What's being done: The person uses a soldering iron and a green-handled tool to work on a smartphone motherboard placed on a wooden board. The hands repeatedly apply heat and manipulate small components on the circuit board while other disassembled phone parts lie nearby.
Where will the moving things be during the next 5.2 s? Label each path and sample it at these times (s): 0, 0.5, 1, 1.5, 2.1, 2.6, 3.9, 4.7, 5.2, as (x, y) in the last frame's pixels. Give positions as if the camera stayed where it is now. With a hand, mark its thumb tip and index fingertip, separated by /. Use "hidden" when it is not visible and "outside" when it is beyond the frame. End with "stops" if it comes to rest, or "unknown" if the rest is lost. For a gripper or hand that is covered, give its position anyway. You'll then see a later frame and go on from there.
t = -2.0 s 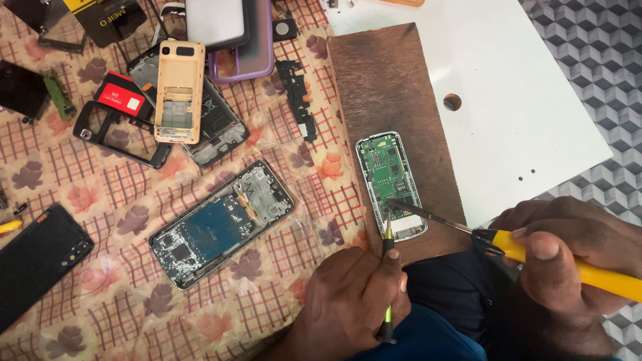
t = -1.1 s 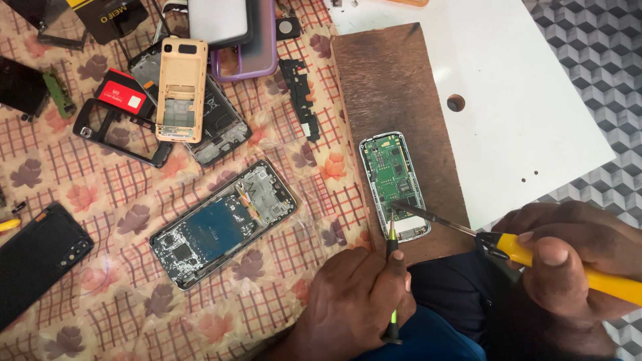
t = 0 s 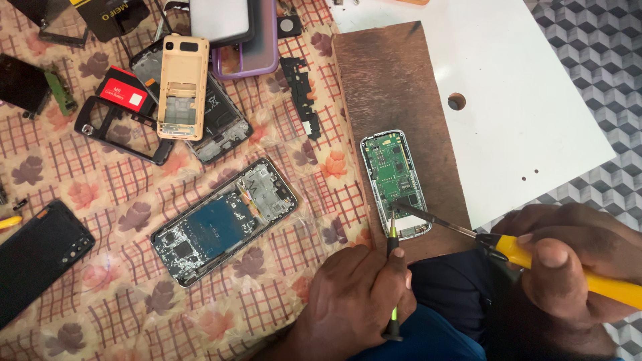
yellow soldering iron: (513, 249) (512, 248) (513, 252) (505, 249) (511, 249) (511, 249) (511, 249) (505, 249) (498, 254)
left hand: (404, 274)/(400, 262) (404, 276)/(399, 262) (403, 278)/(397, 261) (401, 274)/(395, 263) (393, 277)/(389, 263) (391, 278)/(391, 265) (395, 276)/(393, 261) stops
right hand: (549, 240)/(531, 235) (539, 250)/(531, 239) (540, 243)/(528, 240) (536, 237)/(525, 243) (533, 236)/(522, 239) (530, 241)/(514, 243) (526, 246)/(518, 241) (532, 243)/(518, 240) (515, 246)/(511, 243)

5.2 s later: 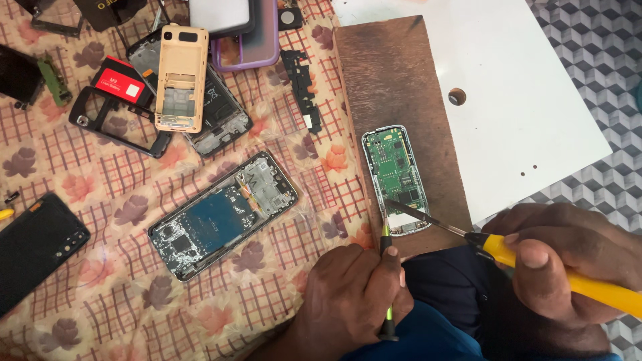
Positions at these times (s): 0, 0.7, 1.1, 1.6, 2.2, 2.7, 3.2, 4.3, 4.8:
right hand: (522, 241)/(516, 238) (535, 231)/(524, 237) (532, 232)/(523, 237) (527, 245)/(516, 241) (533, 233)/(519, 238) (524, 238)/(514, 234) (531, 231)/(524, 235) stops

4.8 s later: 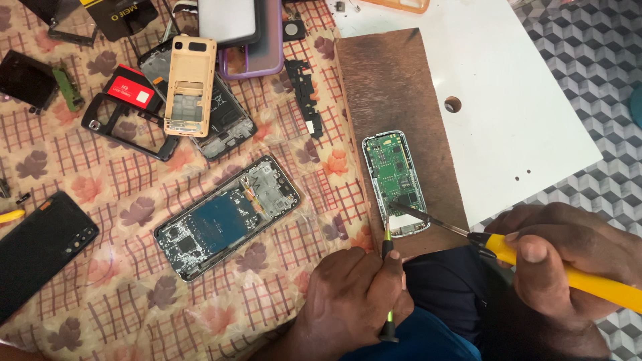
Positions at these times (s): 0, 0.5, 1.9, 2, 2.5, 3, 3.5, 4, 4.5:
right hand: (527, 232)/(520, 235) (529, 239)/(514, 238) (528, 230)/(517, 242) (530, 230)/(521, 242) (532, 218)/(519, 237) (535, 231)/(524, 236) (536, 228)/(522, 245) (530, 229)/(519, 238) (538, 236)/(526, 244)

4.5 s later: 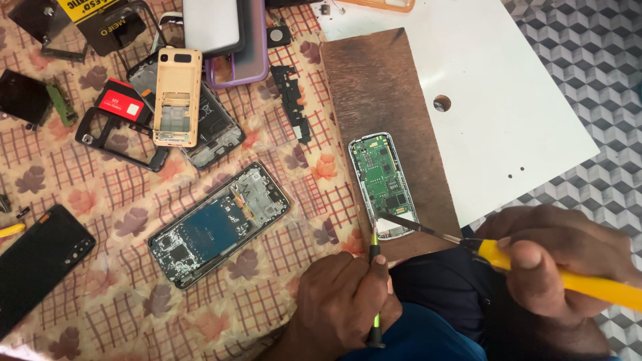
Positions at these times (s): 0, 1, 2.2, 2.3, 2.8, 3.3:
yellow soldering iron: (499, 255) (512, 250) (497, 254) (501, 258) (509, 257) (499, 251)
right hand: (524, 233)/(515, 242) (535, 233)/(522, 241) (521, 234)/(512, 241) (522, 236)/(515, 241) (536, 238)/(522, 242) (520, 235)/(510, 238)

